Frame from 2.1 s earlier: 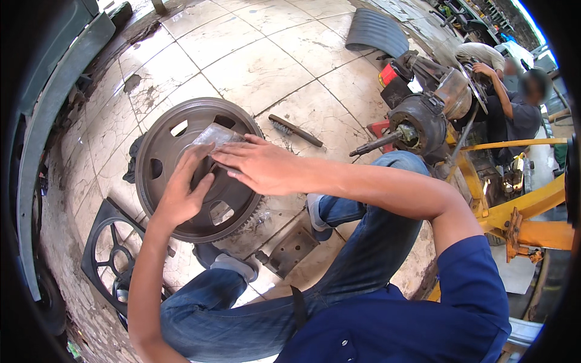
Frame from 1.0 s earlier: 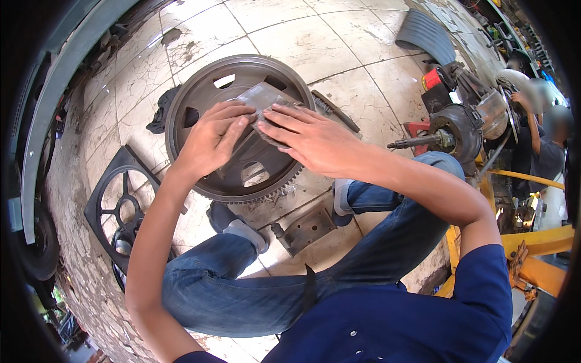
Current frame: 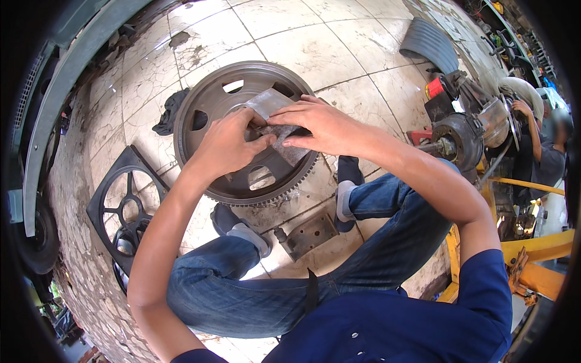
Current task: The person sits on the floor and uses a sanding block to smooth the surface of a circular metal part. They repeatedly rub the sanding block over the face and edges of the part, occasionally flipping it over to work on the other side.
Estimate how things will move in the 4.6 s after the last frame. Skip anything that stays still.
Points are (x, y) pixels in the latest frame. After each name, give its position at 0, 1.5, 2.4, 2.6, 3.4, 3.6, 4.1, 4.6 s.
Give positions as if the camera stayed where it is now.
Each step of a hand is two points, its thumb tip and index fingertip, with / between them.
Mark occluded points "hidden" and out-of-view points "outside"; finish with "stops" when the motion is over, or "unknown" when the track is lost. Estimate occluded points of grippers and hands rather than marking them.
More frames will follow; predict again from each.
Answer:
sandpaper sheet, grey with a red side: (289, 145) (269, 145) (273, 146) (270, 144) (272, 136) (274, 136) (270, 136) (268, 151)
left hand: (271, 136)/(259, 125) (229, 122)/(231, 114) stops
right hand: (285, 144)/(269, 121) (271, 169)/(256, 131) (275, 159)/(255, 133) (274, 153)/(255, 124) (278, 149)/(266, 118) (276, 151)/(264, 116) (277, 150)/(262, 115) (282, 155)/(253, 131)

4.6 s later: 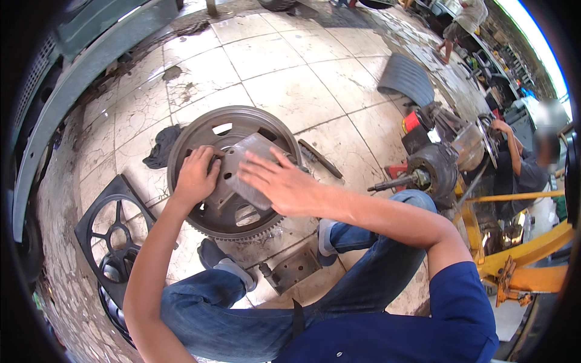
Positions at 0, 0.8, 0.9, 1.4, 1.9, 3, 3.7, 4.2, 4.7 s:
sandpaper sheet, grey with a red side: (254, 191) (269, 173) (264, 181) (265, 176) (264, 178) (262, 185) (258, 188) (267, 180) (272, 173)
right hand: (267, 194)/(241, 172) (281, 181)/(252, 157) (280, 188)/(247, 166) (276, 185)/(252, 164) (273, 182)/(247, 162) (273, 184)/(249, 165) (270, 187)/(245, 169) (265, 202)/(252, 159) (259, 169)/(249, 165)

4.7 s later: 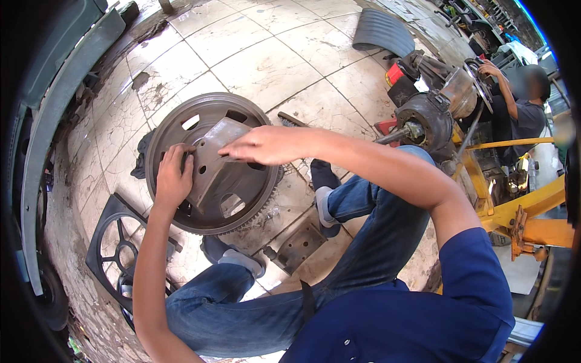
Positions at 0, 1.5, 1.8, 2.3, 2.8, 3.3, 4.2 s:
right hand: (230, 156)/(222, 153) (241, 163)/(227, 151) (240, 164)/(225, 154) (235, 170)/(219, 158) (239, 184)/(214, 148) (225, 177)/(205, 157) (220, 181)/(201, 159)

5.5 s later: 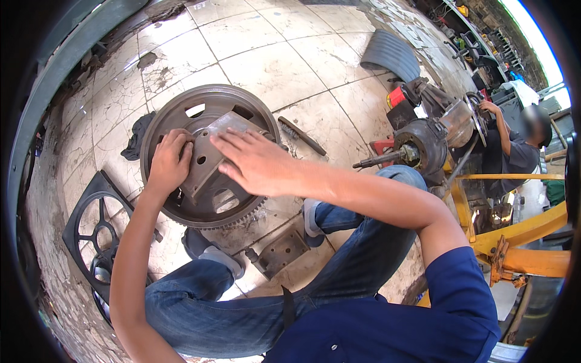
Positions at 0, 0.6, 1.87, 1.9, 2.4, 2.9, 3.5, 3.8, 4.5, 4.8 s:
right hand: (221, 166)/(215, 138) (224, 166)/(220, 137) (243, 150)/(236, 130) (242, 150)/(234, 128) (240, 170)/(230, 135) (224, 160)/(220, 125) (229, 163)/(216, 135) (219, 147)/(212, 121) (222, 136)/(221, 115) (227, 143)/(227, 120)

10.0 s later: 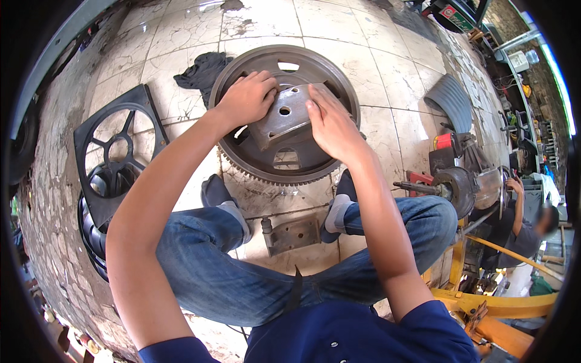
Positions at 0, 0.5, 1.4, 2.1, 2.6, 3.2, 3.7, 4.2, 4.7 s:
sandpaper sheet, grey with a red side: hidden (357, 125) (342, 130) (325, 124) (320, 124) (321, 125) hidden hidden hidden
left hand: (272, 93)/(272, 88) (279, 98)/(280, 89) (302, 131)/(306, 118) (296, 128)/(299, 107) (296, 129)/(301, 108) (293, 128)/(303, 79) (298, 114)/(315, 100) (285, 111)/(310, 105) (278, 107)/(297, 104)
right hand: (309, 103)/(313, 86) (380, 102)/(353, 109) (330, 139)/(330, 107) (315, 138)/(315, 113) (315, 136)/(312, 114) (313, 137)/(311, 114) (324, 135)/(322, 112) (332, 132)/(328, 110) (332, 125)/(325, 109)

